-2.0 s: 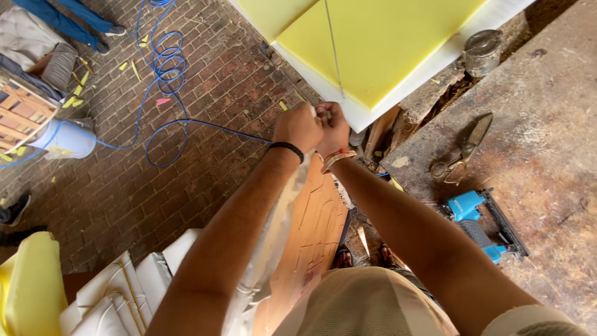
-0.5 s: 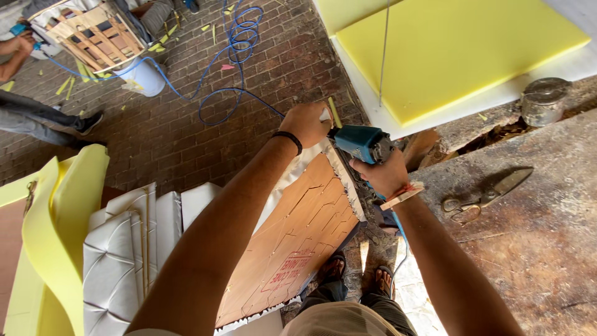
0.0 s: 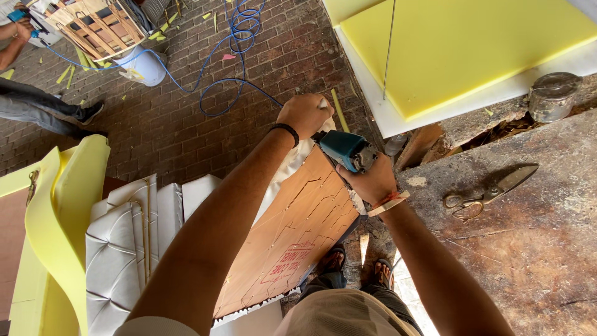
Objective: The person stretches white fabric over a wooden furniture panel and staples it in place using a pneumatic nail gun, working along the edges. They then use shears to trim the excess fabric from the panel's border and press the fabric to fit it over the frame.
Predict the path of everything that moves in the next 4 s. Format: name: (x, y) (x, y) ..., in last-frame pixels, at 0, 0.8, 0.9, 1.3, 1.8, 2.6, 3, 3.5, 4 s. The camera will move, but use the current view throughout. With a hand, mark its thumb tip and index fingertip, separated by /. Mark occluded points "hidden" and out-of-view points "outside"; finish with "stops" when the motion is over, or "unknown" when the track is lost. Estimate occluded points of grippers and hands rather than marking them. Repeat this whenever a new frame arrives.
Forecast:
wooden panel covered with white fabric: (285, 224) (284, 223) (284, 227) (247, 235) (217, 231) (159, 278) (147, 283) (158, 279) (211, 253)
blue pneumatic nail gun: (345, 151) (462, 234) (466, 236) (459, 243) stops
left hand: (333, 110)/(326, 112) (279, 178)/(267, 155) (262, 196)/(246, 180) (198, 256)/(170, 254) (163, 303)/(154, 285) outside/(140, 313) (136, 331)/(125, 324) outside/(127, 334) outside
right hand: (339, 169)/(349, 157) (445, 248)/(471, 231) (449, 252)/(474, 231) (381, 193)/(380, 188) (191, 307)/(160, 284) (129, 301)/(110, 311) outside (153, 322)/(160, 312) (193, 286)/(204, 282)

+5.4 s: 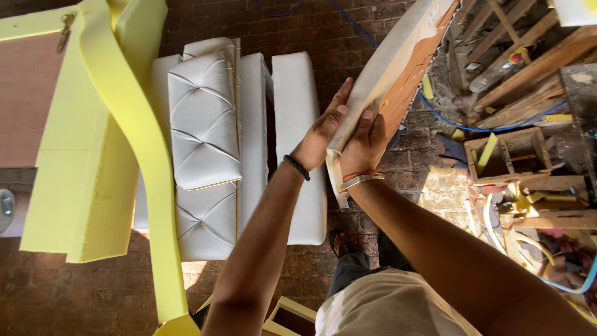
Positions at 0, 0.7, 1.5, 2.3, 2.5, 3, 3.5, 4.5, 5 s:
wooden panel covered with white fabric: (392, 84) (402, 95) (385, 85) (411, 61) (406, 68) (398, 75) (393, 81) (411, 90) (427, 91)
blue pneumatic nail gun: outside outside outside (403, 132) (391, 146) (384, 150) (418, 131) outside outside
left hand: (341, 109)/(345, 84) (329, 145)/(319, 106) (301, 138)/(278, 110) (337, 135)/(329, 88) (338, 136)/(331, 87) (332, 137)/(329, 89) (332, 142)/(324, 96) (389, 72)/(361, 51) (409, 82)/(380, 79)
right hand: (370, 110)/(357, 117) (358, 137)/(363, 142) (558, 150)/(590, 139) (383, 152)/(377, 138) (379, 163)/(378, 149) (375, 173)/(373, 159) (399, 153)/(403, 150) (568, 192)/outside (509, 91)/(512, 73)

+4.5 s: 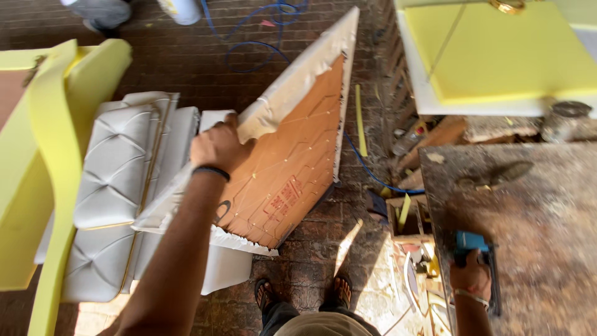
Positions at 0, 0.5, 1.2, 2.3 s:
wooden panel covered with white fabric: (275, 159) (289, 161) (293, 167) (186, 292)
blue pneumatic nail gun: (473, 250) (455, 238) stops
left hand: (252, 143)/(230, 124) (271, 152)/(249, 147) (279, 177)/(261, 166) (171, 315)/(102, 285)
right hand: (449, 259)/(476, 246) (351, 168)/(355, 154) (301, 115)/(304, 100) (201, 251)/(179, 223)

